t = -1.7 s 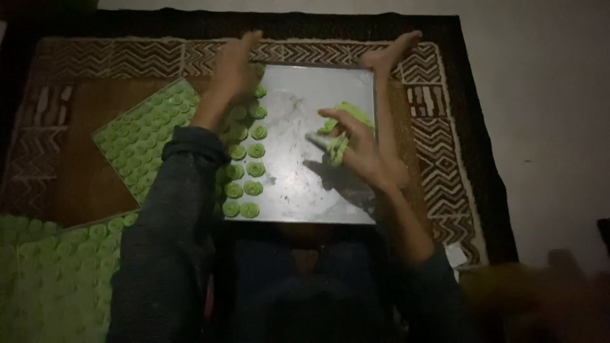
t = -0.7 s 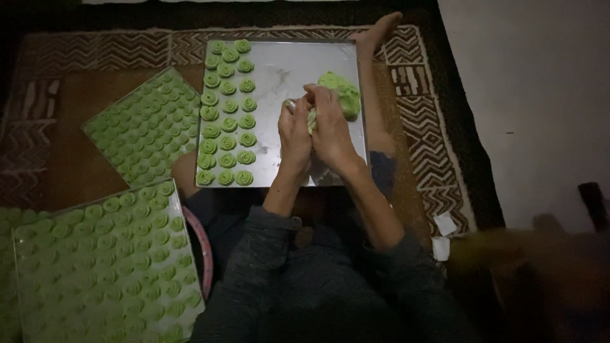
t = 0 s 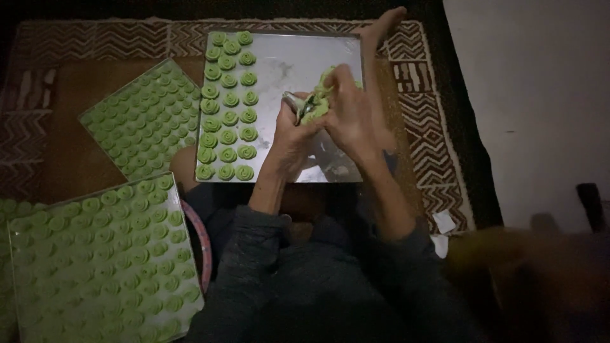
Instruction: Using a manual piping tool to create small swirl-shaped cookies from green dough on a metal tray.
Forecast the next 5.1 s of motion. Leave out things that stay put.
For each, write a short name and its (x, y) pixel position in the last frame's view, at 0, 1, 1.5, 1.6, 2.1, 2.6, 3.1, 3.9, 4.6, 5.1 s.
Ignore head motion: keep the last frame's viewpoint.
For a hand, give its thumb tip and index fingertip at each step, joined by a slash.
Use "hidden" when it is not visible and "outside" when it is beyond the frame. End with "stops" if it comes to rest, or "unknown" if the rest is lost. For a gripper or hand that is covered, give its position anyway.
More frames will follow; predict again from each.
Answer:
metal piping nozzle with green dough: (301, 107) (282, 173) (287, 178) (286, 178) (283, 182) (282, 177) (282, 176) (284, 176) (305, 66) (296, 68)
large lump of green dough: (331, 82) (320, 83) (301, 122) (297, 134) (321, 87) (315, 85) (320, 78) (316, 86) (328, 92) (324, 91)
left hand: (328, 119)/(310, 98) (295, 182)/(289, 161) (300, 184)/(294, 170) (299, 183)/(293, 169) (296, 190)/(292, 173) (297, 182)/(292, 165) (297, 182)/(293, 164) (298, 177)/(294, 163) (316, 62)/(315, 55) (311, 63)/(316, 59)
right hand: (317, 114)/(327, 82) (328, 91)/(325, 61) (308, 130)/(305, 118) (301, 140)/(302, 132) (331, 73)/(329, 64) (335, 81)/(332, 63) (334, 94)/(340, 70) (326, 115)/(326, 72) (340, 103)/(337, 90) (339, 88)/(358, 52)

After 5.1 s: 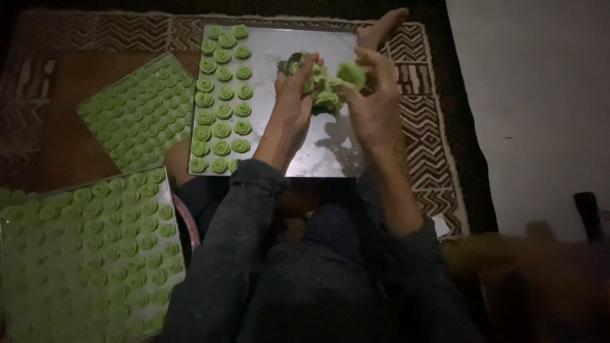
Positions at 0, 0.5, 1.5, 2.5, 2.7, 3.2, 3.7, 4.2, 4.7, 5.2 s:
metal piping nozzle with green dough: (295, 66) (300, 76) (298, 95) (301, 93) (301, 94) (304, 94) (341, 100) (341, 101) (300, 147) (310, 134)
green swirl cookie: hidden hidden hidden (285, 71) (284, 73) (286, 79) (310, 98) (309, 110) (287, 111) (271, 138)
left hand: (309, 60)/(315, 57) (298, 65)/(306, 59) (299, 82)/(311, 86) (304, 85)/(291, 84) (303, 87)/(295, 82) (305, 90)/(303, 81) (302, 104)/(298, 80) (302, 93)/(305, 97) (280, 97)/(283, 98) (275, 129)/(277, 125)
right hand: (336, 86)/(355, 51) (329, 108)/(322, 78) (314, 116)/(307, 90) (305, 92)/(307, 97) (305, 90)/(307, 99) (305, 91)/(315, 98) (338, 100)/(339, 87) (325, 104)/(342, 67) (300, 148)/(303, 105) (311, 135)/(312, 83)

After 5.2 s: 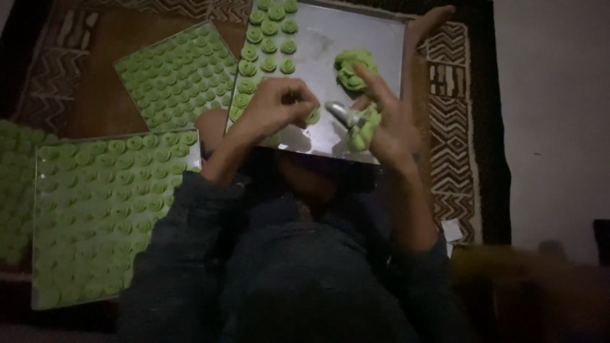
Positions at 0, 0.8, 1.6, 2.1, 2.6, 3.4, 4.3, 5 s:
metal piping nozzle with green dough: (348, 117) (349, 128) (333, 90) (330, 82) (331, 94) (325, 80) (331, 84) (333, 82)
green swirl cookie: (311, 115) (290, 147) stops
left hand: (311, 108)/(314, 104) (294, 136)/(300, 131) (336, 75)/(335, 93) (334, 63)/(343, 80) (312, 67)/(335, 74) (348, 92)/(337, 61) (338, 79)/(343, 69) (335, 71)/(345, 73)
right hand: (349, 119)/(359, 64) (351, 128)/(353, 82) (347, 93)/(356, 88) (349, 99)/(361, 57) (347, 105)/(341, 73) (348, 100)/(355, 72) (338, 114)/(346, 81) (341, 119)/(346, 66)

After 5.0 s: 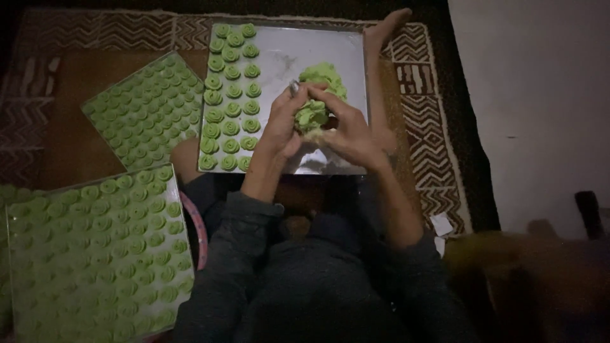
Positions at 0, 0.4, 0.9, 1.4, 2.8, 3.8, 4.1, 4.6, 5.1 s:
metal piping nozzle with green dough: (300, 97) (298, 96) (298, 95) (298, 94) (343, 112) (309, 142) (320, 131) (327, 136) (326, 136)
green swirl cookie: hidden hidden (285, 76) (284, 78) (314, 108) (293, 111) (282, 119) (268, 146) (267, 145)
left hand: (301, 86)/(312, 87) (301, 84)/(309, 84) (302, 87)/(291, 87) (306, 81)/(292, 81) (313, 99)/(322, 94) (291, 101)/(294, 92) (281, 112)/(283, 107) (266, 144)/(269, 139) (265, 134)/(274, 126)
right hand: (313, 131)/(308, 82) (324, 110)/(308, 90) (317, 100)/(304, 90) (304, 90)/(308, 96) (335, 112)/(332, 89) (304, 136)/(298, 92) (321, 116)/(321, 76) (321, 129)/(327, 89) (322, 126)/(325, 89)

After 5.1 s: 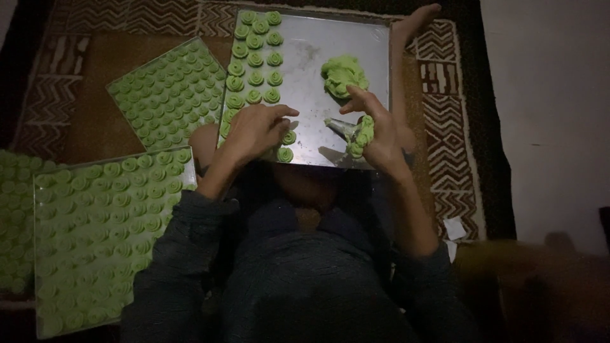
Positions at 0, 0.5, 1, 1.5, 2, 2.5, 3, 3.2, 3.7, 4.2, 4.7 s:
metal piping nozzle with green dough: (348, 131) (352, 100) (327, 101) (319, 88) (325, 98) (318, 112) (310, 155) (315, 161) (314, 165) stops
large lump of green dough: (344, 77) (344, 77) (344, 77) (344, 77) (344, 77) (344, 77) (340, 70) (347, 68) (365, 51) (357, 47) (361, 53)
left hand: (285, 124)/(294, 117) (335, 92)/(341, 86) (336, 84)/(330, 103) (311, 69)/(329, 84) (305, 75)/(327, 84) (319, 99)/(324, 99) (314, 150)/(318, 146) (323, 158)/(324, 152) (322, 165)/(325, 159) (323, 167)/(325, 162) (325, 167)/(325, 164)
right hand: (344, 119)/(350, 81) (362, 101)/(365, 81) (344, 113)/(341, 84) (338, 122)/(337, 72) (343, 113)/(338, 107) (351, 86)/(353, 68) (355, 84)/(344, 57) (364, 70)/(350, 53) (386, 50)/(384, 45) (365, 59)/(370, 27) (369, 75)/(372, 42)

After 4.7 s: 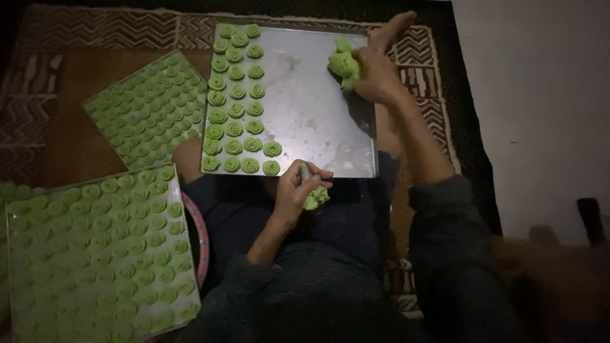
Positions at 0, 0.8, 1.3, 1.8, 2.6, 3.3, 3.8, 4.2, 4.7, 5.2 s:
large lump of green dough: (345, 65) (351, 71) (348, 89) (360, 101) (333, 122) (329, 117) (330, 119) (318, 121) stops
right hand: (354, 86)/(355, 55) (355, 54)/(347, 39) (349, 97)/(345, 63) (368, 107)/(375, 86) (329, 110)/(331, 80) (331, 110)/(328, 104) (351, 105)/(339, 77) (325, 131)/(305, 107) (333, 118)/(331, 109) (329, 121)/(329, 113)

